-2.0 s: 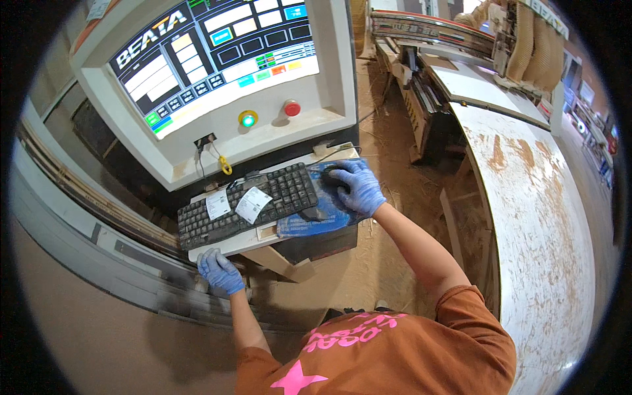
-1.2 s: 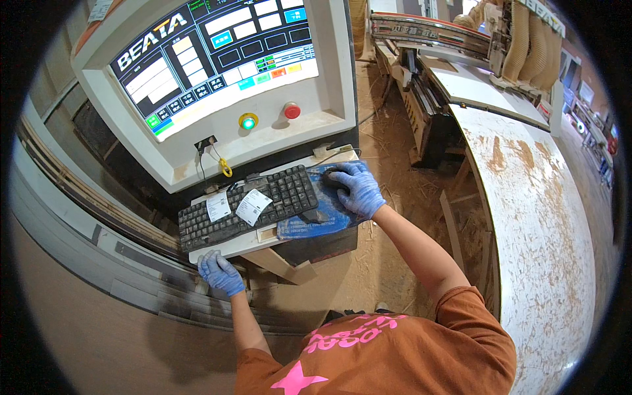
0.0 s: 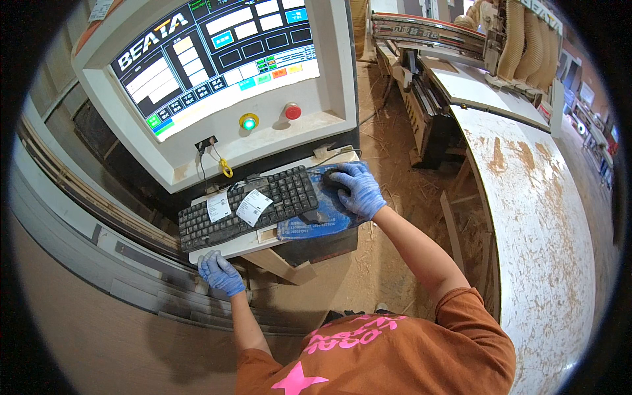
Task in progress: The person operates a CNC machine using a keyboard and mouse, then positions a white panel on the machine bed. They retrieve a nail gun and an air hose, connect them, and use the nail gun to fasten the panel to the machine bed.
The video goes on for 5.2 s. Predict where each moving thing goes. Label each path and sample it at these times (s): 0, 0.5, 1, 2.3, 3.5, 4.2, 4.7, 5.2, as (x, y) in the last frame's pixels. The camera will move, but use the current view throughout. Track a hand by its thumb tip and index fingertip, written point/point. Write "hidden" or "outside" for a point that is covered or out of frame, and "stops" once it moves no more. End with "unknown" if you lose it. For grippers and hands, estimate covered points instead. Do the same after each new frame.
white panel with drilled holes: (491, 93) (491, 93) (491, 93) (491, 93) (491, 93) (476, 93) stops
left hand: (218, 256)/(217, 253) (217, 257)/(216, 253) (216, 256)/(215, 254) (392, 233)/(386, 231) (449, 105)/(440, 103) (447, 101)/(440, 99) stops
right hand: (342, 190)/(333, 177) (342, 191)/(332, 178) (338, 193)/(330, 180) (460, 192)/(461, 184) (468, 121)/(476, 121) (467, 111)/(479, 116) (465, 111)/(478, 116) (462, 108)/(476, 115)

